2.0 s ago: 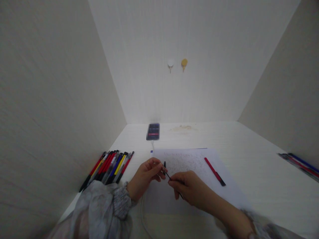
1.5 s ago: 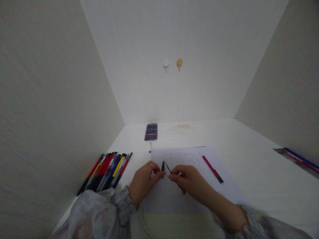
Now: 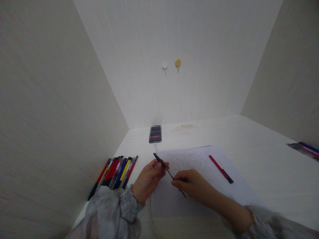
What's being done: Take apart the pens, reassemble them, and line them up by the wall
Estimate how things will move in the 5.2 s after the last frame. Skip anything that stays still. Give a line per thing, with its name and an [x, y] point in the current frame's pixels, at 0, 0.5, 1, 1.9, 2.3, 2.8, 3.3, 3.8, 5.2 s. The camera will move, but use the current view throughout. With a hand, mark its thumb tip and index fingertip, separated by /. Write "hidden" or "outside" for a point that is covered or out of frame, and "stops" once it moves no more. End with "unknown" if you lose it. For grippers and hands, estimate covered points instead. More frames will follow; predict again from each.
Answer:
thin black pen refill: [174, 180] [175, 177] [172, 172] [168, 165] [172, 168] [176, 172] [176, 172] [169, 173] hidden
black pen grip tip: [159, 160] [168, 176] [170, 180] [168, 180] [167, 182] [170, 179] [170, 179] [162, 177] hidden
left hand: [163, 164]/[164, 162] [172, 180]/[171, 176] [174, 185]/[177, 183] [172, 177]/[172, 171] [174, 180]/[172, 173] [175, 185]/[174, 178] [175, 185]/[174, 178] [169, 176]/[174, 173] [170, 175]/[172, 177]
right hand: [174, 183]/[180, 192] [178, 176]/[178, 178] [174, 168]/[172, 160] [206, 166]/[202, 167] [193, 167]/[191, 164] [186, 167]/[185, 163] [186, 165]/[184, 164] [180, 168]/[174, 161] [192, 161]/[189, 155]

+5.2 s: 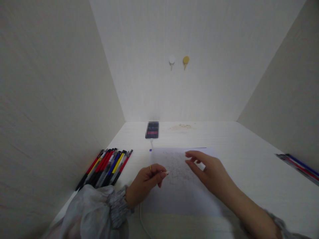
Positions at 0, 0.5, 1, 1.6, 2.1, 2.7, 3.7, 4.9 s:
black pen grip tip: hidden hidden hidden hidden [159, 180] [159, 178] [149, 164] [154, 161]
red pen barrel with black clicker: hidden [208, 168] [185, 179] [186, 179] [179, 180] [178, 183] [174, 182] [175, 173]
left hand: [165, 173]/[166, 175] [164, 173]/[166, 175] [167, 175]/[168, 177] [168, 177]/[169, 179] [162, 184]/[168, 171] [163, 176]/[167, 178] [159, 176]/[170, 166] [154, 160]/[156, 158]
right hand: [189, 162]/[186, 155] [209, 170]/[210, 172] [190, 183]/[188, 186] [190, 181]/[187, 183] [183, 182]/[179, 185] [182, 185]/[177, 187] [177, 187]/[174, 187] [178, 175]/[172, 175]

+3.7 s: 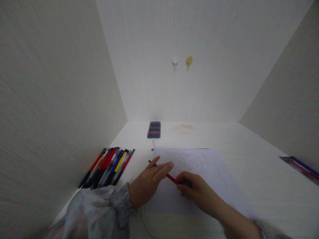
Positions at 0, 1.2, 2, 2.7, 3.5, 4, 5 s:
black pen grip tip: [152, 163] [157, 161] [158, 161] [159, 162] [159, 162] [160, 162] [164, 171]
red pen barrel with black clicker: [176, 182] [178, 173] [179, 173] [180, 173] [181, 171] [181, 171] [187, 168]
left hand: [161, 176]/[173, 167] [157, 159]/[159, 158] [159, 160]/[161, 159] [158, 160]/[160, 159] [159, 161]/[160, 159] [160, 162]/[162, 159] [166, 175]/[167, 169]
right hand: [180, 187]/[177, 187] [181, 175]/[175, 175] [182, 174]/[182, 181] [179, 177]/[182, 176] [182, 174]/[182, 175] [187, 168]/[184, 179] [194, 162]/[191, 170]

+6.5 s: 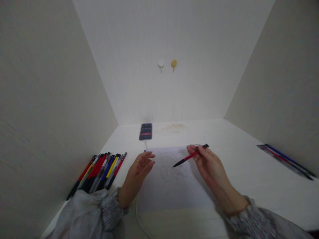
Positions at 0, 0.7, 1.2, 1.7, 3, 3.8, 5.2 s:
black pen grip tip: [179, 163] [165, 175] [164, 177] [199, 165] [202, 148] [206, 158] [227, 154]
red pen barrel with black clicker: [195, 153] [179, 160] [179, 160] [213, 150] [231, 147] [228, 158] [252, 151]
left hand: [152, 162]/[153, 154] [162, 173]/[166, 186] [162, 177]/[163, 189] [157, 167]/[160, 166] [160, 172]/[162, 172] [161, 176]/[163, 175] [164, 180]/[165, 183]
right hand: [200, 147]/[198, 148] [187, 151]/[183, 152] [182, 153]/[181, 155] [225, 137]/[215, 146] [238, 135]/[215, 143] [206, 153]/[204, 160] [237, 141]/[231, 142]

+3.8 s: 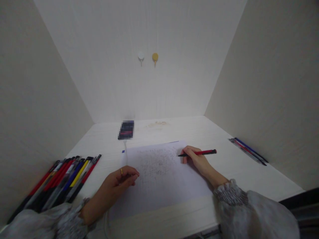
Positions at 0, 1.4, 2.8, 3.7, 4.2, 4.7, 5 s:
black pen grip tip: [183, 155] [202, 149] hidden hidden hidden hidden hidden
red pen barrel with black clicker: [202, 153] [222, 145] [244, 148] hidden hidden hidden hidden
left hand: [136, 177]/[138, 176] [139, 182]/[140, 185] [139, 183]/[142, 186] [119, 166]/[124, 162] [98, 164]/[105, 157] [106, 163]/[106, 157] [106, 163]/[109, 157]
right hand: [184, 149]/[182, 156] [211, 137]/[206, 137] [243, 150]/[243, 149] unknown

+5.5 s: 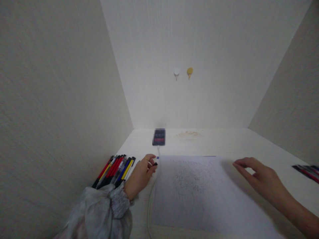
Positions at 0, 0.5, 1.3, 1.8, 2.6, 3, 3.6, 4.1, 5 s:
red pen barrel with black clicker: [148, 171] [166, 185] [190, 174] [189, 181] [185, 174] [187, 177] [185, 177] [186, 178] [205, 172]
left hand: [155, 166]/[156, 158] [172, 194]/[165, 173] [164, 169]/[164, 166] [165, 170]/[162, 171] [161, 164]/[160, 168] [162, 166]/[161, 169] [163, 167]/[161, 169] [164, 168]/[161, 169] [157, 161]/[156, 164]
right hand: [236, 166]/[235, 165] [174, 194]/[164, 185] [202, 179]/[198, 175] [194, 178]/[198, 194] [192, 174]/[192, 178] [191, 179]/[194, 182] [194, 170]/[188, 179] [194, 173]/[193, 185] [209, 175]/[210, 175]

